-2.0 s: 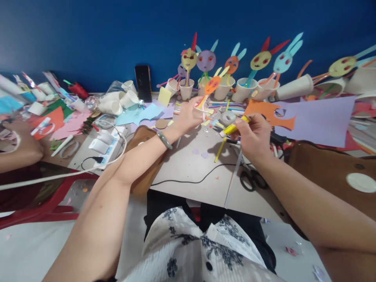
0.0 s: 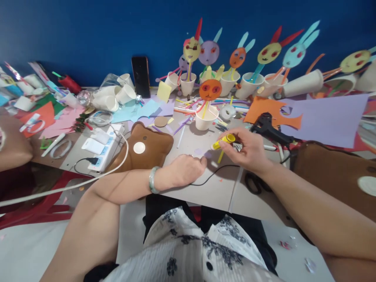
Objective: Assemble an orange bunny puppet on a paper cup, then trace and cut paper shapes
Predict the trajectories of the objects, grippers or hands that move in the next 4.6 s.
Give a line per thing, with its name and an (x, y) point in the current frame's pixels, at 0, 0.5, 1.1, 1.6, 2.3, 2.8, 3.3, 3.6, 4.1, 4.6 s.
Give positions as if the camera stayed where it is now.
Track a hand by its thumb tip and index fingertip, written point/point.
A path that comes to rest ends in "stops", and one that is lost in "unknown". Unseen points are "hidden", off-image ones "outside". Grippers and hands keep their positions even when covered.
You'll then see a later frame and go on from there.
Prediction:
yellow glue stick: (223, 142) (215, 148) (211, 150) (222, 140) (219, 145) (217, 146) (216, 146) (215, 150) stops
left hand: (196, 165)/(202, 160) (197, 165)/(203, 160) (204, 168)/(201, 163) stops
right hand: (216, 144)/(223, 142) (211, 151)/(212, 149) (206, 154)/(208, 151) (213, 147)/(217, 140) (212, 150)/(213, 146) (212, 151)/(210, 147) (212, 151)/(211, 146) (212, 155)/(209, 151) stops

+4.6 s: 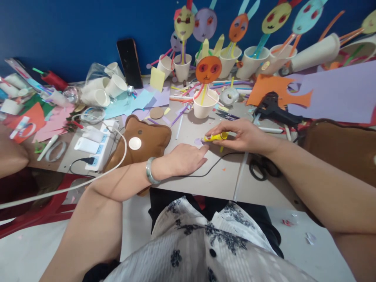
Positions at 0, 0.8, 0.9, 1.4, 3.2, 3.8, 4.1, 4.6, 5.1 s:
yellow glue stick: (215, 138) (217, 139) (216, 136) (217, 135) (214, 138) (224, 128) (224, 128) (217, 132) (218, 125)
small purple paper circle: (199, 143) (199, 143) (199, 143) (199, 143) (199, 143) (207, 134) (206, 135) (201, 140) (201, 137)
left hand: (204, 158)/(203, 148) (204, 158)/(203, 148) (203, 158)/(203, 149) (204, 157)/(203, 148) (203, 158)/(202, 149) (204, 157)/(207, 145) (204, 155)/(208, 146) (196, 140)/(195, 140) (191, 138)/(193, 142)
right hand: (212, 143)/(211, 139) (216, 144)/(213, 140) (216, 141)/(214, 138) (217, 141)/(214, 137) (211, 142)/(210, 142) (219, 132)/(222, 128) (219, 132)/(221, 127) (212, 139)/(214, 131) (212, 129)/(218, 123)

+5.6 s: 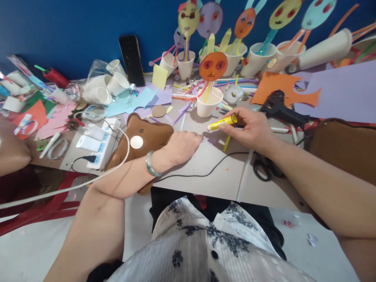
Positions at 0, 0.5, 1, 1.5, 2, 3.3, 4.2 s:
yellow glue stick: (223, 123) (220, 127) (215, 133) (214, 137) (214, 133) (210, 138) (211, 134)
left hand: (195, 140)/(196, 143) (198, 147)/(195, 149) (200, 150)/(197, 146) stops
right hand: (217, 127)/(224, 121) (215, 130)/(217, 124) (210, 136)/(208, 131) (209, 140)/(209, 137) (209, 135)/(207, 133) (207, 141)/(200, 139) (210, 138)/(203, 135)

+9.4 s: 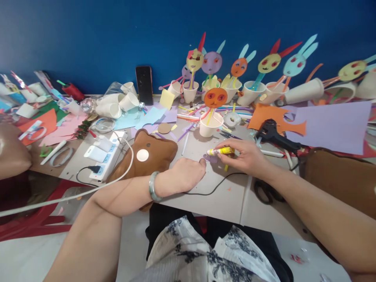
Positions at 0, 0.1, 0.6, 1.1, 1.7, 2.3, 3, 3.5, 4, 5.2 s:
yellow glue stick: (220, 151) (220, 152) (215, 154) (215, 155) (215, 154) (222, 149) (231, 148) (224, 155) (231, 150) (226, 156)
left hand: (200, 171)/(200, 161) (200, 171)/(201, 160) (200, 170)/(200, 160) (200, 170)/(200, 160) (200, 170)/(199, 160) (200, 170)/(198, 163) (203, 170)/(203, 164) (208, 175)/(208, 162) stops
right hand: (218, 153)/(215, 150) (217, 154)/(214, 152) (211, 156)/(209, 155) (211, 156)/(209, 156) (210, 155)/(210, 156) (215, 150)/(214, 149) (226, 151)/(227, 148) (218, 157)/(220, 157) (223, 152)/(224, 153) (219, 159)/(221, 159)

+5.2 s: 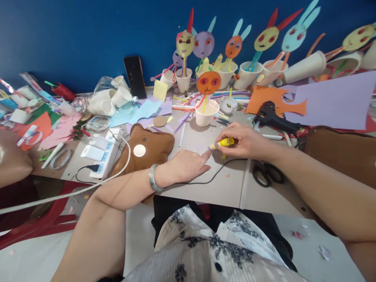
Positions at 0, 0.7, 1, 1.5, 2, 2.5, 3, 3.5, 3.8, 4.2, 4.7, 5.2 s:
yellow glue stick: (223, 143) (224, 143) (225, 142) (223, 144) (230, 141) (238, 130) (268, 92) (253, 112) (244, 115) stops
left hand: (207, 165)/(205, 153) (207, 166)/(206, 152) (207, 166)/(206, 151) (207, 165)/(205, 153) (207, 165)/(205, 153) (207, 165)/(204, 154) (206, 164)/(203, 159) (206, 162)/(201, 161) (206, 160)/(201, 158) (202, 151)/(201, 150) stops
right hand: (216, 147)/(219, 147) (218, 144)/(220, 144) (217, 144)/(221, 144) (219, 145)/(223, 145) (222, 146)/(224, 145) (231, 131)/(234, 129) (248, 107)/(252, 99) (239, 118)/(247, 114) (240, 118)/(247, 99) (211, 150)/(214, 150) stops

